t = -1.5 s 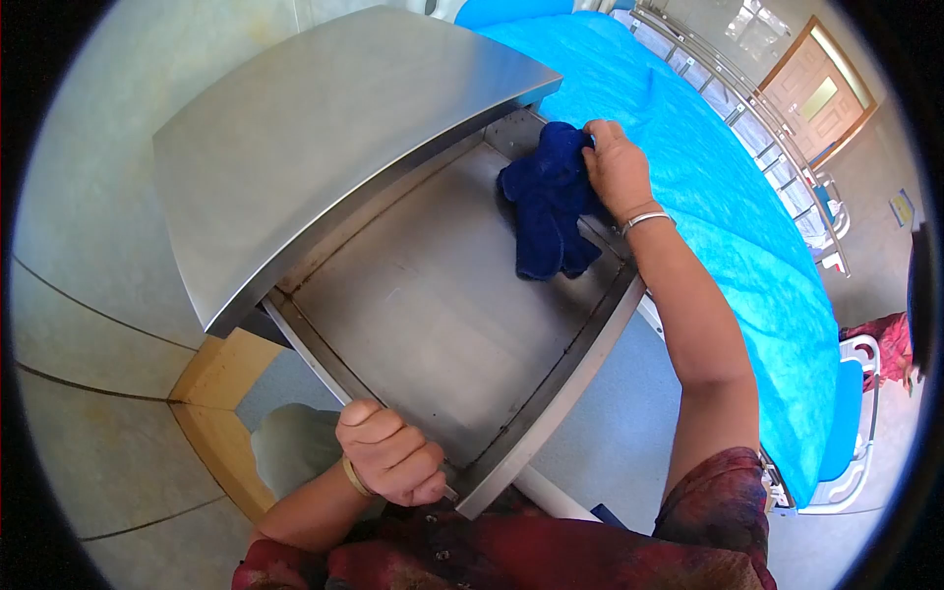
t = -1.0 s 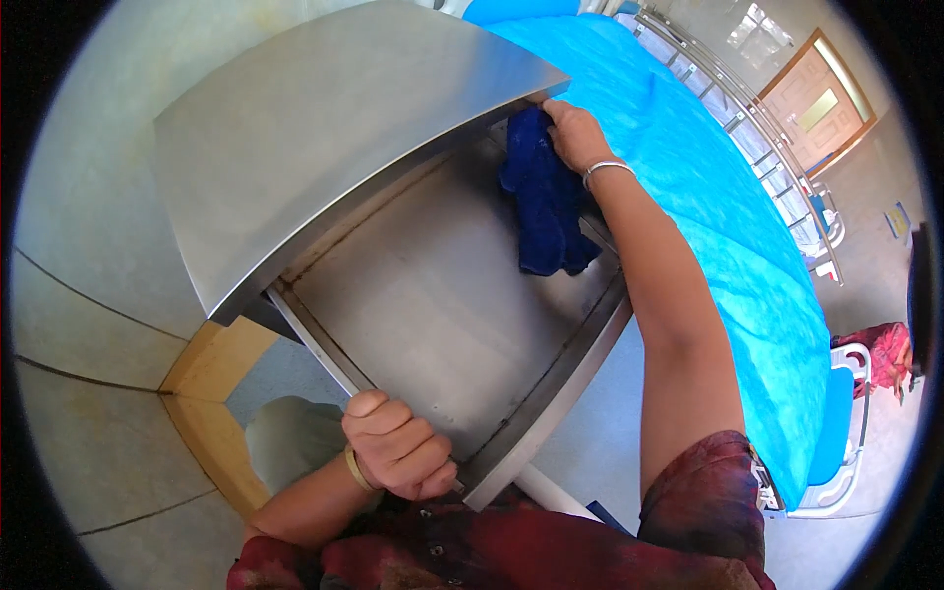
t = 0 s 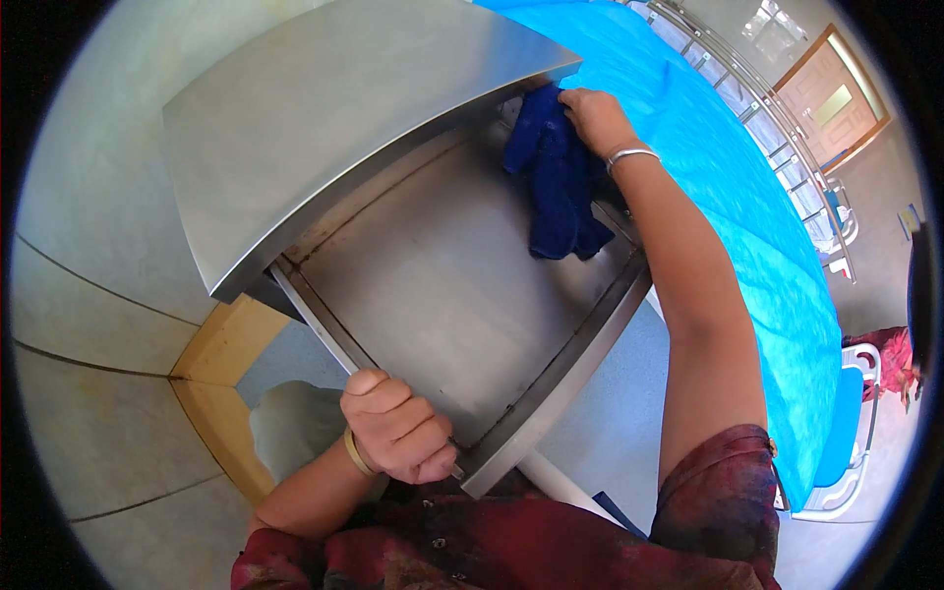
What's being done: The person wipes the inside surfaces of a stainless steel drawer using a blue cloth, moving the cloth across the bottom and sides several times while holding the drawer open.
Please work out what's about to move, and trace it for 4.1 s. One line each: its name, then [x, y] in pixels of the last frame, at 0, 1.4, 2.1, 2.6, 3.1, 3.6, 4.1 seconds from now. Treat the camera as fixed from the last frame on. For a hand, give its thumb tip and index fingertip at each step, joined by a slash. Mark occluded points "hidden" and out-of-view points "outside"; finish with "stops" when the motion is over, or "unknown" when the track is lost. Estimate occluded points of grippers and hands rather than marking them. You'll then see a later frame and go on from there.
dark blue cloth: [555, 174] [550, 175] [438, 207] [477, 181] [473, 184] [408, 232] [407, 226]
left hand: [444, 437]/[426, 435] [450, 442]/[420, 438] [451, 438]/[432, 429] [445, 439]/[439, 426] [406, 394]/[385, 382] [386, 375]/[379, 373] [389, 380]/[378, 373]
right hand: [571, 105]/[565, 104] [504, 135]/[501, 131] [349, 280]/[340, 269] [413, 201]/[399, 199] [400, 208]/[389, 201] [308, 216]/[308, 206] [322, 216]/[329, 207]

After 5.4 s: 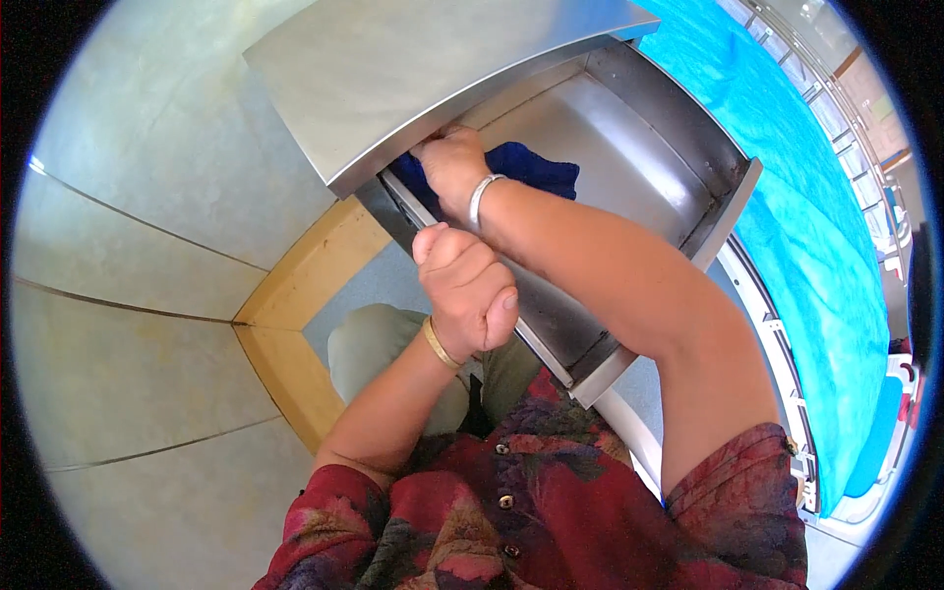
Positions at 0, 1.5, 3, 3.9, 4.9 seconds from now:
dark blue cloth: [506, 167] [542, 196] [533, 179] [504, 216] [534, 181]
left hand: [517, 289]/[502, 290] [522, 286]/[504, 290] [523, 289]/[505, 290] [527, 286]/[511, 284] [535, 285]/[521, 280]
right hand: [409, 139]/[409, 133] [512, 112]/[513, 116] [417, 173]/[415, 173] [435, 169]/[456, 161] [528, 109]/[537, 113]

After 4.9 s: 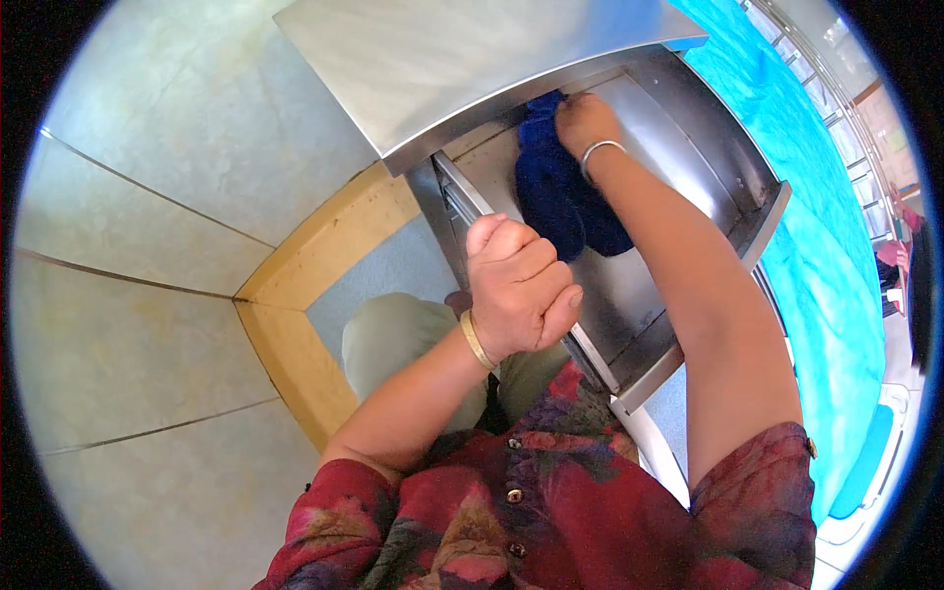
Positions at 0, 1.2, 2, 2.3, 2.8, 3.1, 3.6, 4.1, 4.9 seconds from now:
dark blue cloth: [558, 180] [528, 213] [543, 190] [508, 232] [492, 217] [499, 222] [519, 217] [530, 209] [511, 214]
left hand: [568, 292]/[554, 286] [563, 286]/[548, 284] [556, 287]/[535, 289] [527, 302]/[510, 298] [553, 293]/[530, 293] [559, 297]/[538, 292] [572, 284]/[555, 283] [586, 280]/[570, 279] [561, 304]/[539, 296]
right hand: [557, 107]/[566, 111] [474, 152]/[481, 153] [508, 119]/[526, 122] [412, 154]/[422, 154] [430, 131]/[442, 132] [437, 144]/[453, 145] [446, 134]/[455, 133] [482, 135]/[492, 135] [437, 180]/[450, 177]

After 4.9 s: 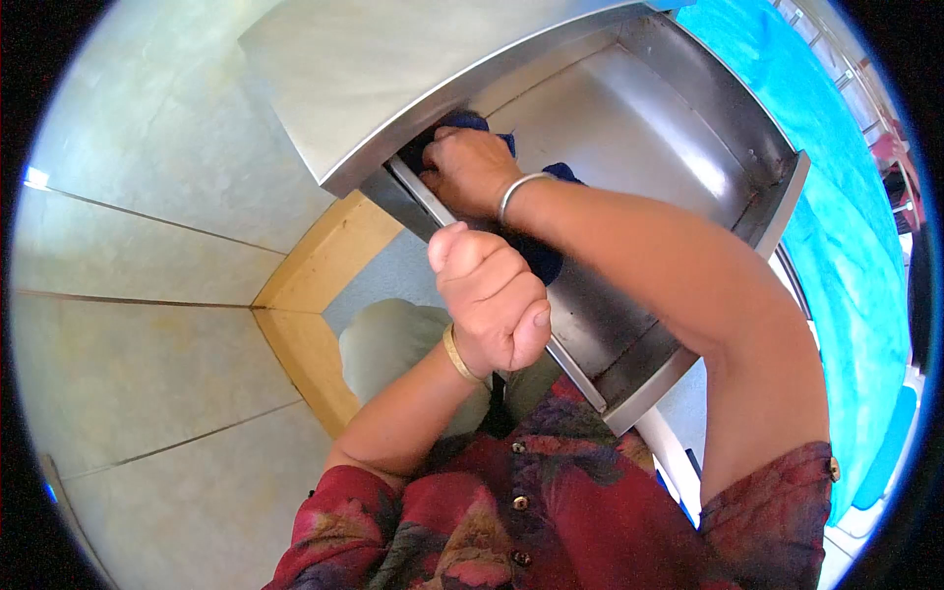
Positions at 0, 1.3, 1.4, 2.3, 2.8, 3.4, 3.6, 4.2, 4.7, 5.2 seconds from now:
dark blue cloth: [509, 206] [510, 183] [525, 178] [554, 151] [545, 144] [555, 142] [558, 144] [566, 137] stops
right hand: [426, 178]/[442, 172] [518, 145]/[510, 144] [543, 125]/[541, 125] [469, 149]/[483, 148] [439, 155]/[449, 153] [452, 138]/[463, 135] [472, 120]/[485, 125] [438, 143]/[448, 146] [436, 152]/[440, 152] [416, 128]/[425, 122]

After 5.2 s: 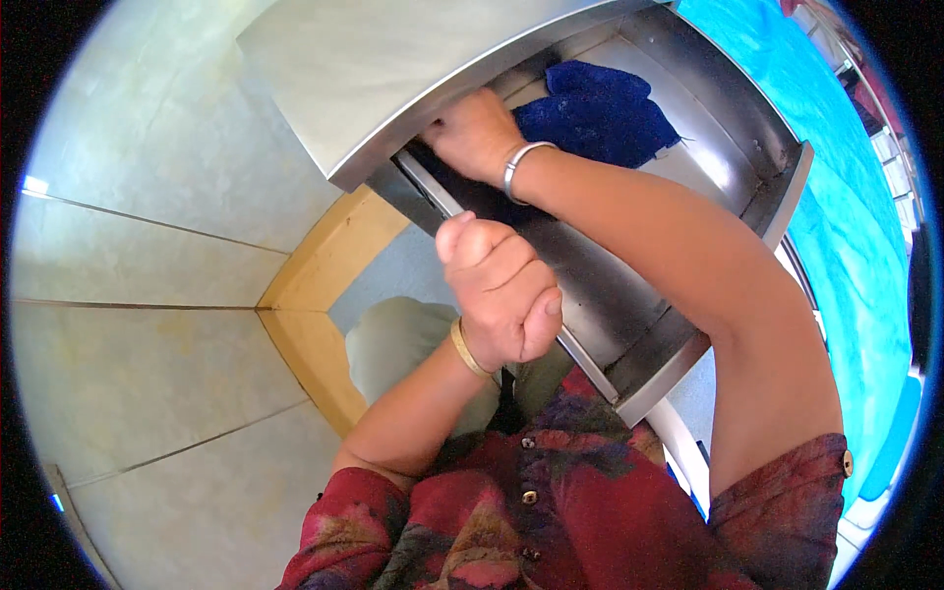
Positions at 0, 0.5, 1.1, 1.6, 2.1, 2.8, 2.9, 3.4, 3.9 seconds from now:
right hand: [429, 121]/[437, 116] [445, 162]/[437, 156] [449, 172]/[448, 172] [443, 163]/[442, 162] [453, 164]/[438, 158] [448, 156]/[447, 156] [458, 158]/[461, 152] [431, 144]/[422, 138] [522, 87]/[507, 82]

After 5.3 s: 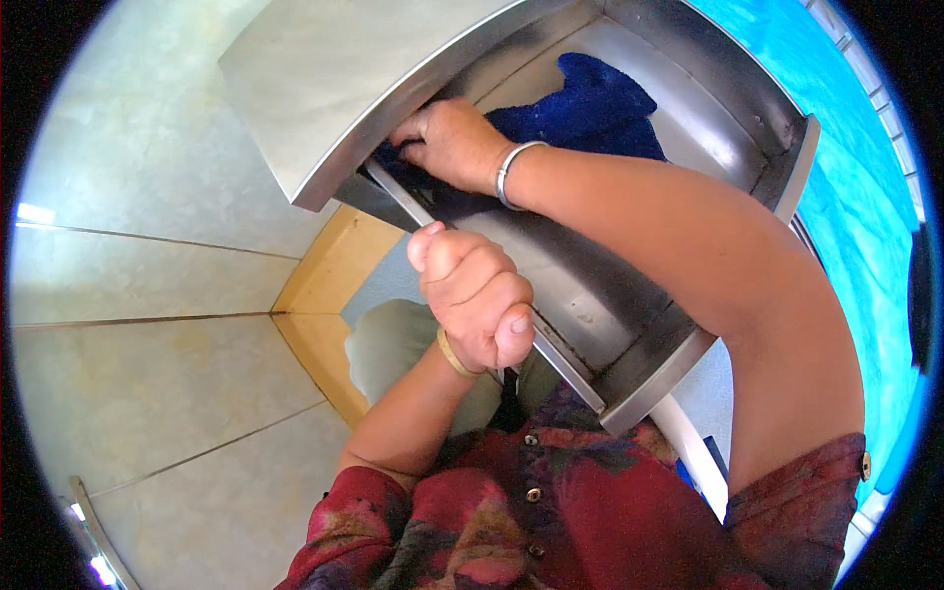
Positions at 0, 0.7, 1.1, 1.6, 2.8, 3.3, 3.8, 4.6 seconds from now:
dark blue cloth: [563, 124] [516, 132] [566, 118] [564, 133] [532, 140] [530, 143] [519, 141] [529, 115]
left hand: [534, 306]/[516, 298] [545, 288]/[528, 289] [550, 298]/[530, 295] [546, 304]/[528, 299] [538, 293]/[523, 291] [538, 295]/[521, 295] [537, 299]/[520, 299] [548, 286]/[530, 287]
right hand: [403, 152]/[395, 139] [469, 77]/[479, 70] [426, 129]/[434, 116] [417, 144]/[409, 122] [481, 88]/[487, 89] [478, 104]/[479, 104] [480, 83]/[481, 75] [507, 132]/[519, 105]

